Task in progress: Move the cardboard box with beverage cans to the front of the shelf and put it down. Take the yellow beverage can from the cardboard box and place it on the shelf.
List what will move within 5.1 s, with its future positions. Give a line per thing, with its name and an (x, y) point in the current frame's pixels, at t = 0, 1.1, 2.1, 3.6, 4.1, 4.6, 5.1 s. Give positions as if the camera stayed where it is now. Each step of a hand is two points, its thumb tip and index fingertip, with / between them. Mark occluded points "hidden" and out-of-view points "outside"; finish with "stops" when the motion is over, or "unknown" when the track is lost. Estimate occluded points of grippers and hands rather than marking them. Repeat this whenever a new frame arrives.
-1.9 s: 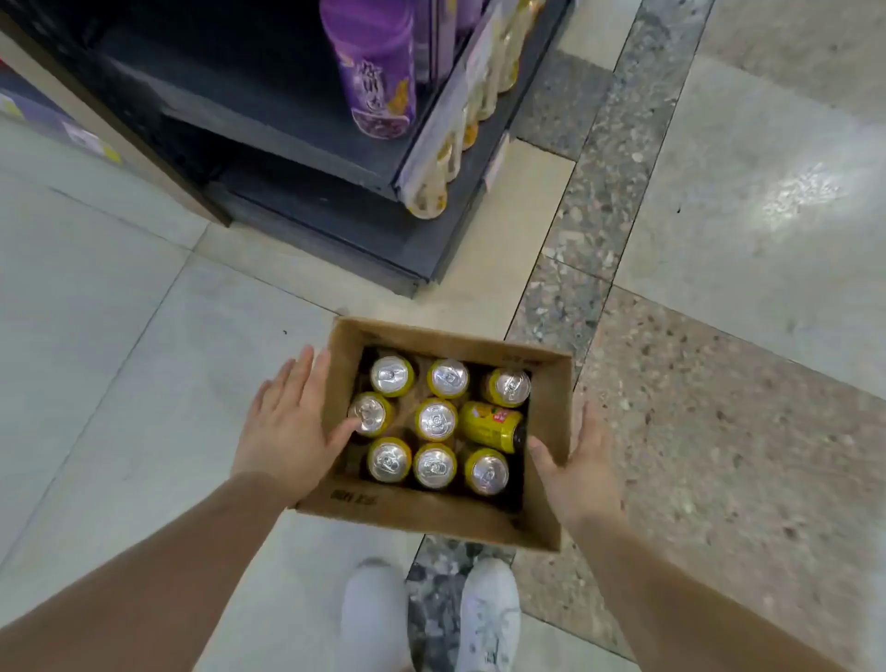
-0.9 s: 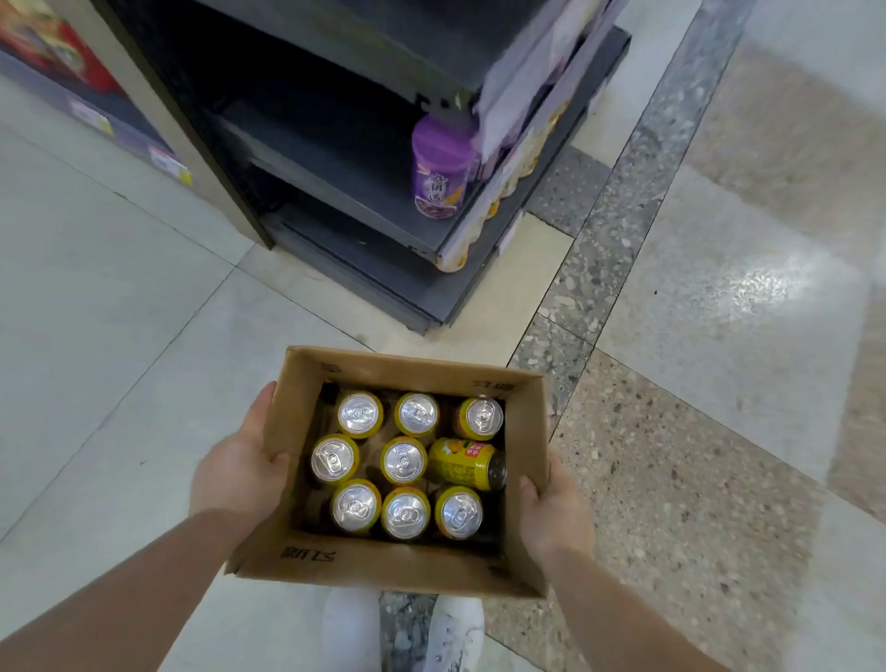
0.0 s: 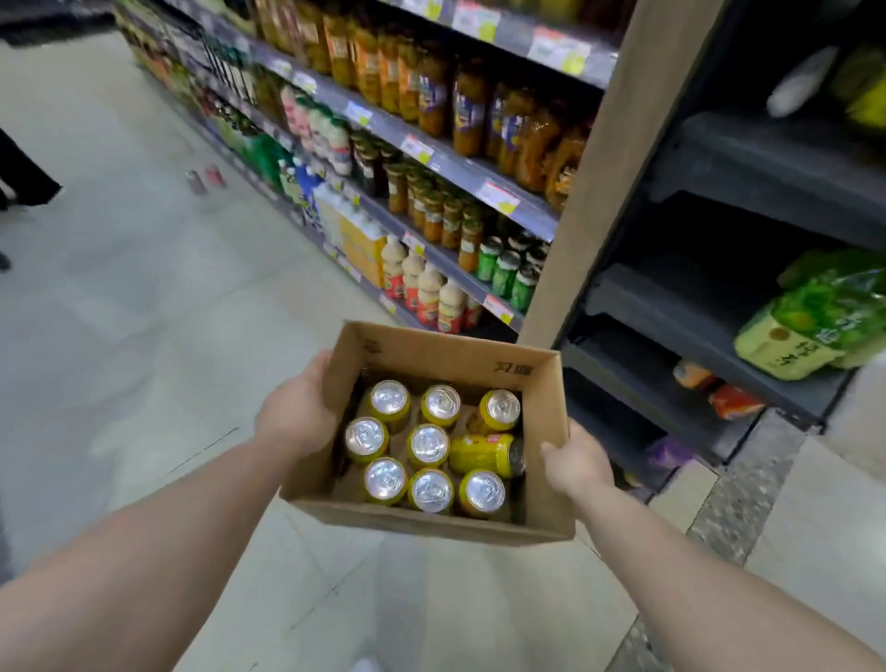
open cardboard box: (435, 432) (209, 206) (223, 166) (277, 225) stops
yellow beverage can: (432, 490) (192, 233) (207, 177) (269, 232) (277, 259) (278, 269) (280, 246)
yellow beverage can: (386, 481) (168, 224) (196, 167) (262, 224) (268, 251) (268, 253) (270, 260)
yellow beverage can: (428, 445) (219, 229) (230, 183) (282, 236) (292, 258) stops
yellow beverage can: (440, 405) (231, 203) (242, 167) (291, 223) (301, 244) stops
left hand: (334, 398)/(335, 349) (151, 176)/(167, 147) (205, 142)/(219, 129) (262, 217)/(265, 201) (262, 254)/(283, 248) (261, 256)/(285, 248) (267, 260)/(283, 260)
right hand: (546, 437)/(550, 422) (280, 222)/(294, 222) (257, 191)/(274, 190) (297, 247)/(312, 248) (275, 263)/(289, 253) (280, 274)/(285, 261) (269, 251)/(287, 241)

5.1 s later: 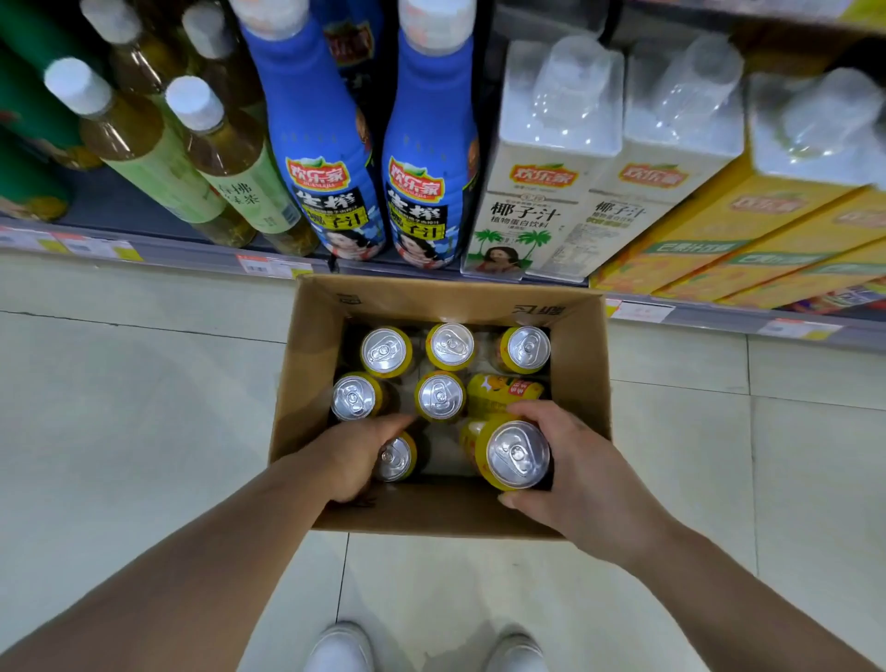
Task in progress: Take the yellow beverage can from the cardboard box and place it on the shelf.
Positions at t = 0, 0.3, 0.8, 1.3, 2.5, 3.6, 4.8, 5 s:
yellow beverage can: (509, 452) (538, 459) (584, 505) hidden hidden hidden hidden hidden
yellow beverage can: (395, 456) (398, 456) (429, 492) hidden hidden hidden hidden hidden
left hand: (389, 464)/(421, 420) (416, 481)/(420, 450) (448, 565)/(449, 436) unknown
right hand: (501, 503)/(501, 411) (525, 516)/(539, 421) (550, 575)/(587, 450) unknown

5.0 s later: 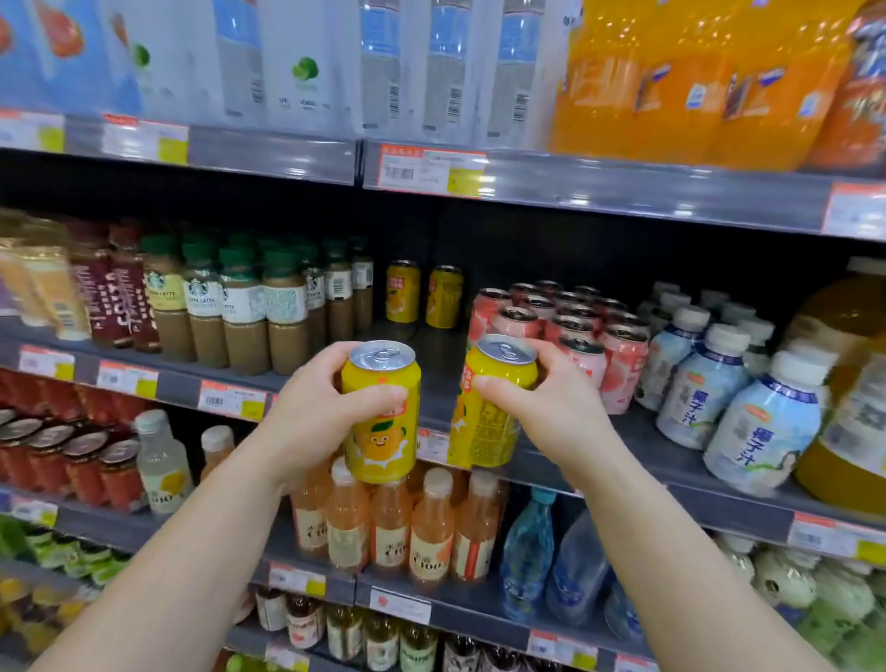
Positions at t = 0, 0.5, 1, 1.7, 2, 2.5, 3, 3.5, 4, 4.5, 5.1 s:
yellow beverage can: (491, 402) (431, 357) (431, 354) (433, 336) (441, 325) (449, 316) stops
yellow beverage can: (379, 412) (314, 360) (317, 352) (307, 350) (302, 352) (304, 355) (305, 362) (382, 347) (401, 347) (406, 327) (407, 319)
left hand: (409, 396)/(391, 351) (326, 344)/(328, 310) (321, 335)/(334, 304) (310, 334)/(324, 302) (307, 337)/(321, 305) (308, 342)/(319, 310) (312, 348)/(324, 318) (391, 337)/(392, 295) (332, 340)/(336, 307) (304, 354)/(317, 328) (310, 354)/(316, 325)
right hand: (474, 378)/(495, 343) (409, 336)/(439, 309) (389, 375)/(436, 352) (410, 374)/(417, 358) (408, 367)/(430, 345) (407, 346)/(433, 333) (408, 345)/(434, 335) (366, 384)/(387, 334) (378, 370)/(409, 340) (385, 349)/(420, 323) (396, 373)/(396, 346)

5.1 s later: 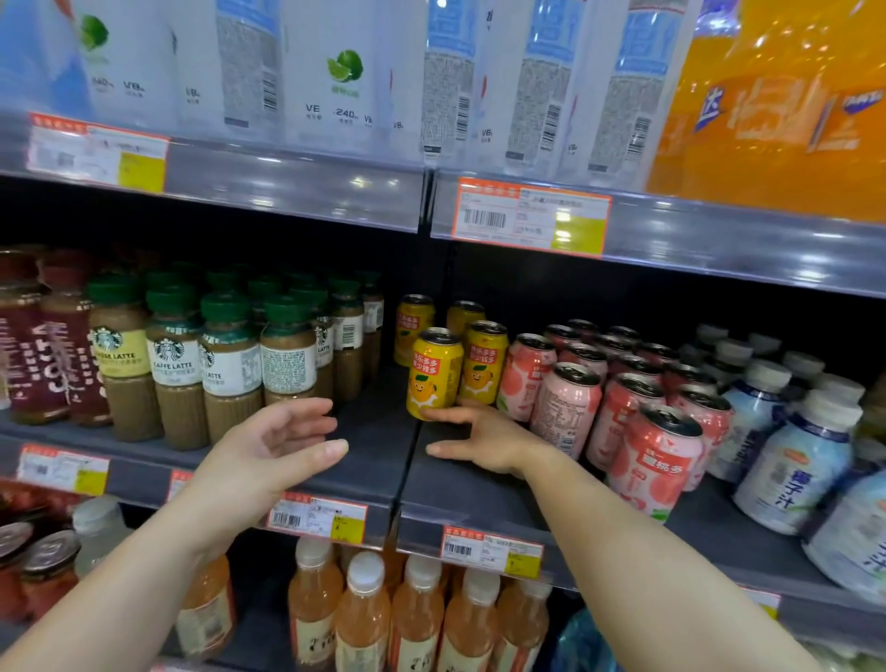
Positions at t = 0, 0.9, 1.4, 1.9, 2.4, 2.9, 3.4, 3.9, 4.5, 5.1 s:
yellow beverage can: (435, 374) (435, 357) stops
left hand: (340, 452)/(337, 400) (340, 443)/(334, 399) (353, 453)/(347, 404) (672, 589)/(617, 502) outside outside outside outside outside outside
right hand: (429, 447)/(422, 407) (399, 425)/(419, 386) (409, 422)/(433, 391) (712, 625)/(716, 556) outside outside outside outside outside outside

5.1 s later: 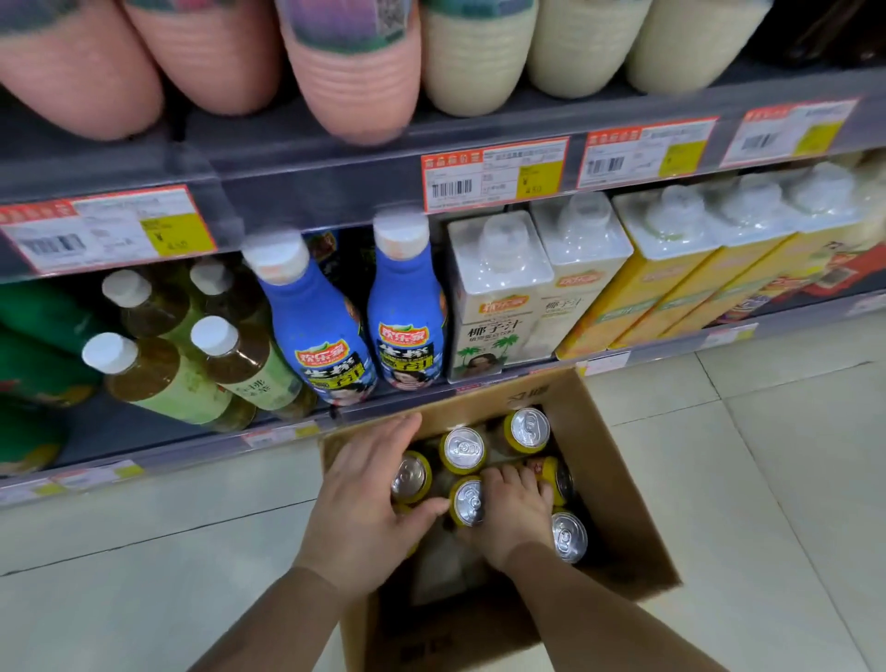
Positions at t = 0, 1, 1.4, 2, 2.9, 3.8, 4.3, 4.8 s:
yellow beverage can: (469, 502) (427, 512) (359, 481) (343, 493) hidden hidden hidden hidden
yellow beverage can: (462, 449) (462, 449) (460, 446) (522, 520) hidden hidden hidden hidden
left hand: (447, 500)/(420, 408) (465, 583)/(430, 461) (393, 550)/(354, 437) (405, 626)/(340, 438) unknown
right hand: (459, 521)/(481, 473) (519, 542)/(527, 434) (444, 462)/(474, 422) (485, 561)/(506, 486) unknown

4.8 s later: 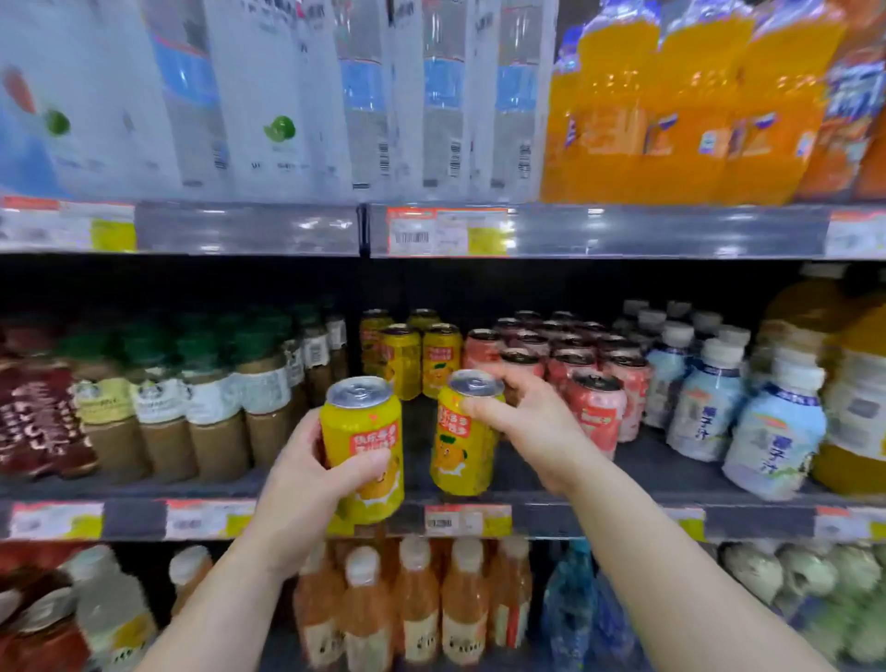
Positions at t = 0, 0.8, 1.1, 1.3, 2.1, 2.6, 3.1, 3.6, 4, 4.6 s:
yellow beverage can: (363, 449) (308, 435) (296, 430) (283, 424) (289, 422) (273, 434) (353, 412) (351, 392) (346, 382) (347, 385)
yellow beverage can: (467, 432) (434, 418) (398, 401) (370, 390) (358, 373) (354, 362) (353, 339) stops
left hand: (387, 464)/(369, 411) (333, 453)/(327, 401) (316, 447)/(313, 399) (298, 444)/(298, 398) (309, 444)/(299, 395) (295, 455)/(284, 405) (379, 422)/(357, 387) (314, 461)/(283, 402) (305, 473)/(279, 411) (436, 436)/(407, 404)
right hand: (458, 404)/(462, 371) (413, 461)/(448, 411) (394, 442)/(410, 403) (371, 427)/(385, 396) (354, 431)/(355, 403) (344, 424)/(360, 391) (352, 462)/(360, 409) (337, 426)/(366, 392) (329, 411)/(364, 385) (473, 446)/(487, 413)

